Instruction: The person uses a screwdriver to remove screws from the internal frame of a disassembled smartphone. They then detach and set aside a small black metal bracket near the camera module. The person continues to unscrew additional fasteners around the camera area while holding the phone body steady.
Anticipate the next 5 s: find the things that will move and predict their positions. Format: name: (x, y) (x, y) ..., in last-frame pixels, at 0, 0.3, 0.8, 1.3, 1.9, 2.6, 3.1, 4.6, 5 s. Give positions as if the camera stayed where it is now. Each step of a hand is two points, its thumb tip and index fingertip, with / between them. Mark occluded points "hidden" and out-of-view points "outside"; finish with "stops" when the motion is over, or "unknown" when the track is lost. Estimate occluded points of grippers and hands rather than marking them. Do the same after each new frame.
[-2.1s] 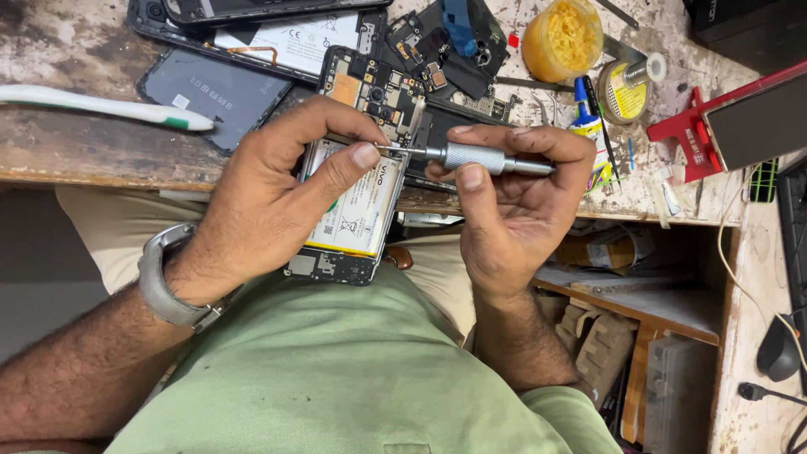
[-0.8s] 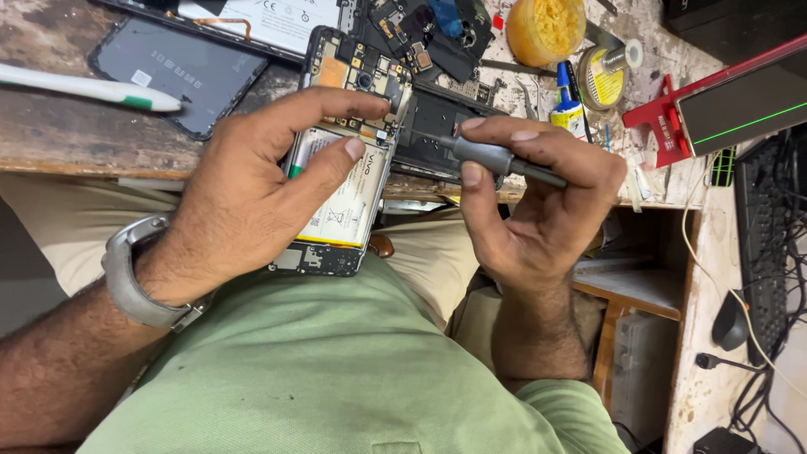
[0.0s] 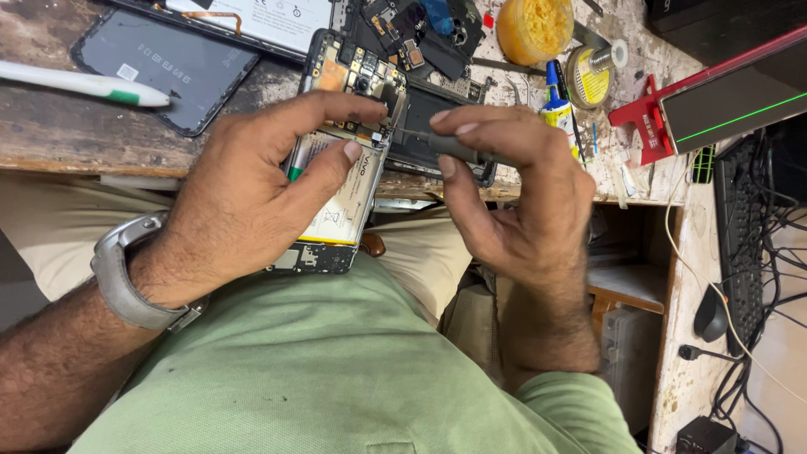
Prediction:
opened Vivo smartphone: (340, 151) (358, 131) (411, 110) (431, 179) (366, 183) (220, 163) (248, 133) (342, 190) (308, 193)
silver precision screwdriver: (456, 148) (476, 109) (523, 76) (543, 164) (473, 161) (492, 124) (433, 79) (544, 169) (518, 147)
left hand: (352, 153)/(374, 114) (372, 130)/(397, 93) (430, 100)/(452, 62) (444, 176)/(465, 143) (379, 177)/(404, 135) (233, 157)/(261, 93) (259, 133)/outside (378, 167)/(369, 109) (353, 165)/(361, 125)
right hand: (446, 151)/(478, 132) (476, 135)/(502, 84) (522, 98)/(571, 73) (539, 174)/(577, 146) (471, 179)/(473, 126) (523, 16)/outside (358, 76)/(370, 25) (538, 164)/(605, 152) (533, 159)/(596, 124)

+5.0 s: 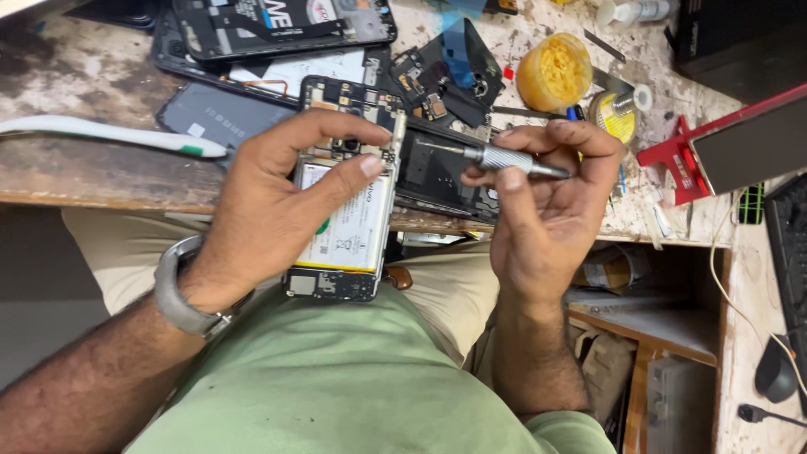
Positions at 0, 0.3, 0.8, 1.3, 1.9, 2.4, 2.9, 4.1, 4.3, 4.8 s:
opened Vivo smartphone: (344, 189) (356, 190) (363, 202) (367, 208) (393, 216) (399, 241) (403, 240) (393, 254) (400, 254) (398, 258)
silver precision screwdriver: (504, 159) (479, 164) (475, 179) (481, 195) (491, 160) (482, 196) (487, 199) (513, 260) stops
left hand: (377, 169)/(383, 141) (387, 168)/(400, 145) (390, 181)/(399, 171) (390, 190)/(400, 173) (413, 185)/(400, 135) (435, 199)/(413, 166) (438, 204)/(414, 176) (438, 221)/(389, 195) (444, 223)/(396, 197) (441, 226)/(390, 203)
right hand: (516, 167)/(565, 140) (483, 167)/(532, 144) (479, 185)/(527, 164) (482, 201)/(538, 190) (518, 182)/(541, 141) (510, 216)/(530, 169) (517, 217)/(536, 167) (503, 260)/(564, 272) (504, 261)/(565, 271) (501, 261)/(558, 271)

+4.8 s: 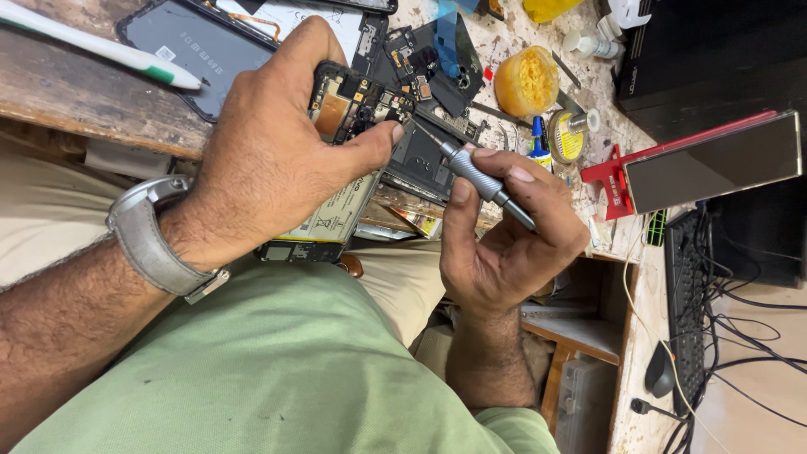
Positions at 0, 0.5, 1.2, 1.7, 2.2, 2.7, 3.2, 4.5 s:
opened Vivo smartphone: (335, 166) (337, 174) (334, 170) (334, 168) (333, 176) (333, 172) (329, 177) (309, 190)
silver precision screwdriver: (475, 174) (471, 174) (460, 158) (463, 157) (461, 157) (468, 155) (462, 163) (566, 143)
left hand: (393, 134)/(332, 88) (395, 142)/(336, 98) (392, 136)/(334, 92) (389, 132)/(331, 90) (394, 141)/(336, 93) (392, 134)/(337, 92) (387, 136)/(334, 97) (356, 121)/(350, 74)
right hand: (460, 181)/(528, 182) (459, 182)/(512, 176) (455, 164)/(492, 155) (466, 173)/(493, 149) (454, 174)/(478, 132) (453, 164)/(488, 135) (460, 187)/(494, 166) (615, 153)/(667, 121)

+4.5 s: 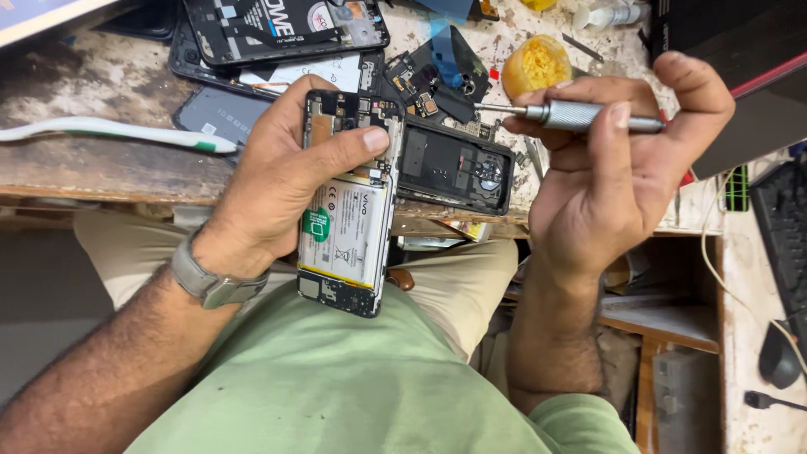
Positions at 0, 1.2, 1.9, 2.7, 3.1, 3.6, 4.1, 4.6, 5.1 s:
opened Vivo smartphone: (347, 202) (360, 207) (373, 169) (344, 157) (360, 153) (369, 152) (284, 137) (291, 140) (293, 141)
silver precision screwdriver: (571, 116) (483, 167) (578, 150) (546, 135) (552, 146) (573, 132) stops
left hand: (375, 138)/(365, 101) (397, 169)/(358, 137) (375, 183)/(371, 140) (348, 168)/(343, 121) (361, 166)/(353, 123) (370, 163)/(363, 117) (282, 145)/(281, 112) (285, 152)/(291, 118) (286, 151)/(273, 126)
right hand: (617, 116)/(668, 73) (415, 165)/(419, 150) (508, 136)/(521, 97) (535, 149)/(533, 131) (534, 161)/(538, 149) (529, 164)/(534, 153) (618, 162)/(627, 160) (497, 226)/(531, 136) (499, 223)/(534, 129)

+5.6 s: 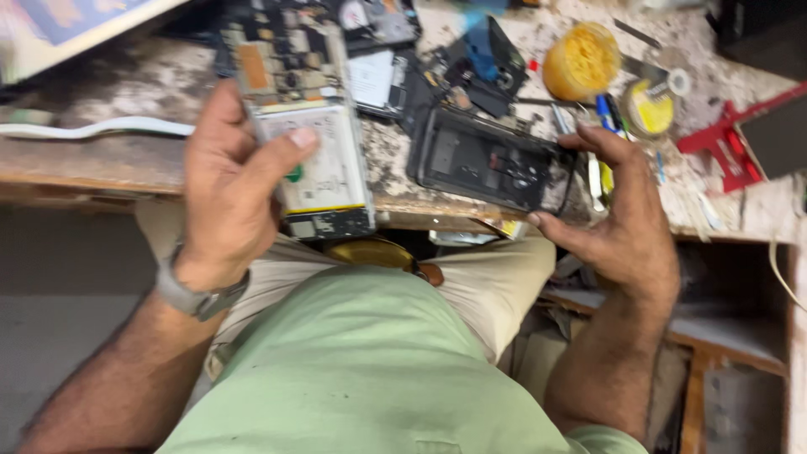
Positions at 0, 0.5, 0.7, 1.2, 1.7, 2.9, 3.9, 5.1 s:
opened Vivo smartphone: (300, 120) (280, 136) (285, 141) (291, 148) (294, 148) (304, 134) (315, 122) (433, 104)
thin black phone rim frame: (494, 161) (584, 166) (602, 162) (541, 171) (470, 178) (479, 174) stops
black motherboard cover with camera holes: (494, 83) (494, 83) (494, 83) (494, 83) (494, 83) (494, 83) (504, 68) (534, 59)
left hand: (305, 134)/(291, 88) (282, 145)/(260, 115) (279, 153)/(270, 117) (287, 161)/(293, 126) (293, 160)/(288, 120) (314, 145)/(295, 98) (318, 138)/(309, 78) (429, 118)/(445, 50)
right hand: (533, 221)/(586, 127) (608, 235)/(709, 157) (620, 233)/(734, 161) (571, 241)/(662, 154) (507, 242)/(571, 149) (500, 109)/(519, 61) (496, 95)/(519, 40) (562, 41)/(571, 14)

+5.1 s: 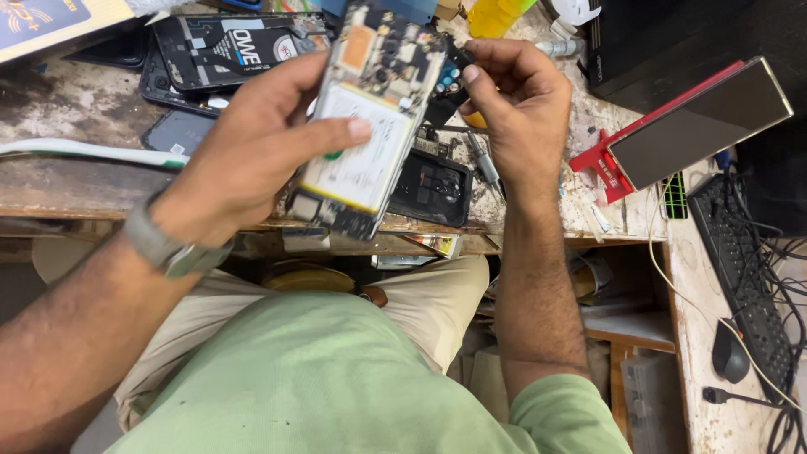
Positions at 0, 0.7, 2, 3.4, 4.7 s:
opened Vivo smartphone: (366, 120) (404, 102) (365, 193) (344, 204) (352, 202)
black motherboard cover with camera holes: (448, 83) (533, 96) (399, 150) (371, 164) (379, 158)
left hand: (363, 131)/(373, 74) (404, 91)/(425, 75) (373, 199)/(377, 143) (326, 169)/(346, 167) (344, 188)/(334, 107)
right hand: (469, 72)/(474, 51) (536, 78)/(541, 60) (415, 131)/(423, 118) (400, 155)/(397, 131) (388, 170)/(397, 144)

